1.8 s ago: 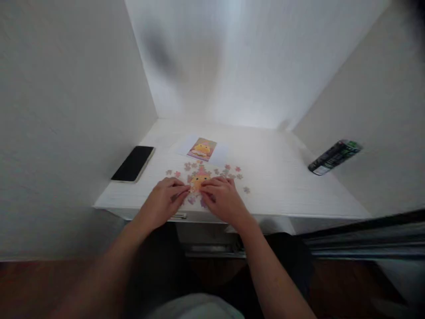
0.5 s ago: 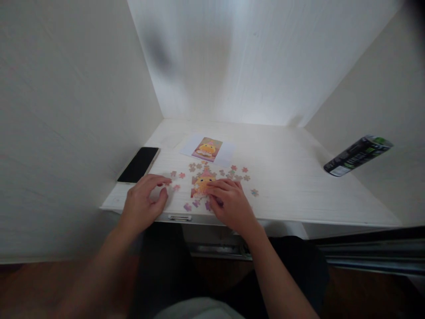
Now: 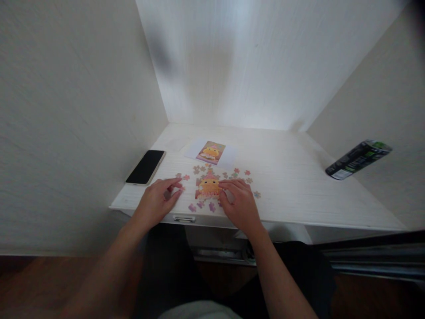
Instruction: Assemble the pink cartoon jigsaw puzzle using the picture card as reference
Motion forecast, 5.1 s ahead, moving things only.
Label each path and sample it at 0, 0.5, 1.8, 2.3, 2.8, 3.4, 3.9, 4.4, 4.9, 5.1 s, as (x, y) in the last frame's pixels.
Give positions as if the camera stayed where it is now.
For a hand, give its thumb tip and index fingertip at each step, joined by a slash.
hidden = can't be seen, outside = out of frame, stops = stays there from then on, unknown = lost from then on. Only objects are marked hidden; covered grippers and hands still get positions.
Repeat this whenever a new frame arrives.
light pink puzzle piece: (182, 189) (188, 192) (201, 195) stops
left hand: (182, 192)/(183, 180) (188, 196)/(190, 190) (198, 206)/(203, 202) (197, 206)/(201, 202) (195, 207)/(200, 203) (192, 206)/(199, 197) (194, 210)/(196, 200) (197, 214)/(198, 212) (194, 211)/(194, 207) (202, 211)/(204, 206)
right hand: (223, 192)/(217, 187) (224, 191)/(218, 189) (217, 196)/(212, 194) (208, 204)/(207, 200) (212, 213)/(210, 209) (224, 204)/(219, 199) (214, 206)/(214, 200) (217, 205)/(216, 200) (225, 205)/(222, 200) (248, 200)/(246, 195)

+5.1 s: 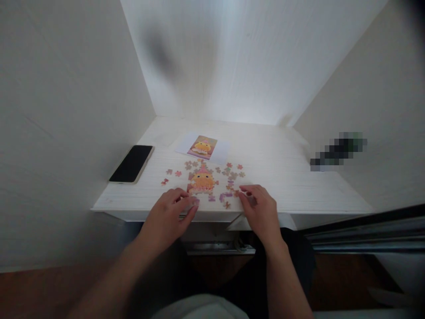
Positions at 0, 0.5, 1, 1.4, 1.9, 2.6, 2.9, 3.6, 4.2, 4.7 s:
orange-brown puzzle piece: (236, 193) (236, 193) (237, 194) (238, 194) (206, 212) (197, 209) (200, 194) (196, 195) (196, 195) (201, 193)
left hand: (195, 208)/(198, 202) (203, 203)/(205, 201) (192, 198)/(198, 191) (155, 197)/(155, 189) (200, 222)/(205, 214) (197, 210)/(196, 201) (189, 193)/(191, 187) (188, 197)/(195, 194) (188, 196)/(195, 192) (187, 196)/(194, 191)
right hand: (241, 194)/(239, 189) (245, 191)/(241, 188) (241, 194)/(238, 188) (241, 194)/(236, 191) (209, 213)/(208, 213) (204, 211)/(195, 208) (207, 198)/(201, 197) (200, 199)/(197, 199) (201, 198)/(200, 192) (197, 202)/(199, 194)

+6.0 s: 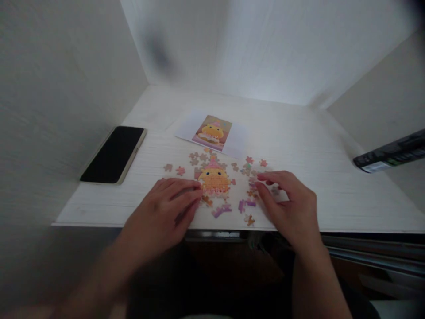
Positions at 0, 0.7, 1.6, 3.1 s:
left hand: (196, 206)/(206, 195) (217, 208)/(222, 199) (222, 212)/(223, 199) (226, 208)/(228, 202)
right hand: (260, 186)/(258, 179) (292, 178)/(283, 172) (302, 174)/(291, 167) (301, 173)/(293, 170)

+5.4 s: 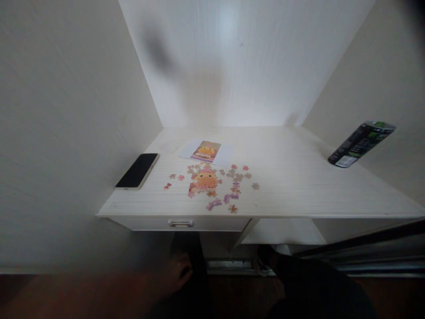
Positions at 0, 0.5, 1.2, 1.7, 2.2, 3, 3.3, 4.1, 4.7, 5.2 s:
dark red puzzle piece: (167, 186) (167, 186) (167, 186) (167, 186) (173, 187) (190, 185) (189, 186) (189, 186) (189, 186) hidden
pale pink puzzle piece: hidden hidden hidden hidden hidden (212, 205) (199, 200) (199, 209) (208, 201) (217, 171)
left hand: (192, 269)/(193, 272) (194, 258)/(196, 254) (188, 260)/(193, 255) (164, 190)/(161, 182) (172, 193)/(171, 183) (188, 203)/(191, 192) (199, 207)/(199, 199) (199, 218)/(203, 211) (204, 211)/(205, 198) (200, 197)/(203, 186)

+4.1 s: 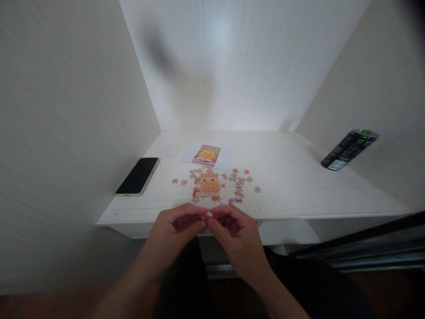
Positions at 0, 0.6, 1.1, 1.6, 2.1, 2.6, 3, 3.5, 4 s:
pale pink puzzle piece: (209, 214) (216, 205) (219, 175) (216, 178) stops
left hand: (209, 223)/(212, 216) (212, 216)/(213, 203) (205, 201)/(207, 191) (205, 200)/(205, 192) (205, 199)/(205, 191) (205, 199)/(206, 192) (204, 198)/(206, 192) (204, 198)/(206, 192) (201, 195)/(203, 187)
right hand: (209, 221)/(208, 217) (226, 204)/(224, 199) (224, 174)/(220, 175) (221, 176)/(216, 177) (222, 181)/(215, 180) (222, 179)/(216, 180) (222, 180)/(216, 180) (222, 183)/(215, 183) (222, 180)/(216, 178)

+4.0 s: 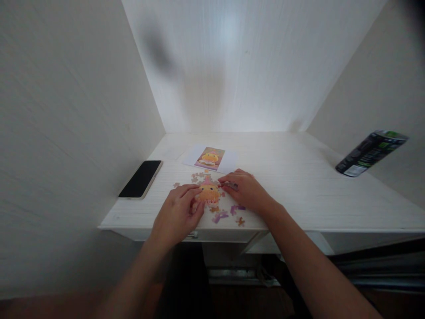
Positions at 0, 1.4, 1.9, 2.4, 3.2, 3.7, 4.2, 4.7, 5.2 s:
coral pink puzzle piece: hidden (224, 177) (223, 178) (239, 163) (248, 160) stops
left hand: (202, 202)/(204, 193) (179, 192)/(186, 185) (173, 190)/(177, 185) (173, 190)/(176, 186) (205, 170)/(207, 166) (196, 169)/(204, 162) (196, 170)/(202, 165) (196, 178)/(196, 172) (197, 193)/(199, 188)
right hand: (224, 186)/(218, 183) (229, 178)/(222, 173) (229, 178)/(222, 173) (244, 165)/(240, 157) (252, 163)/(249, 156) stops

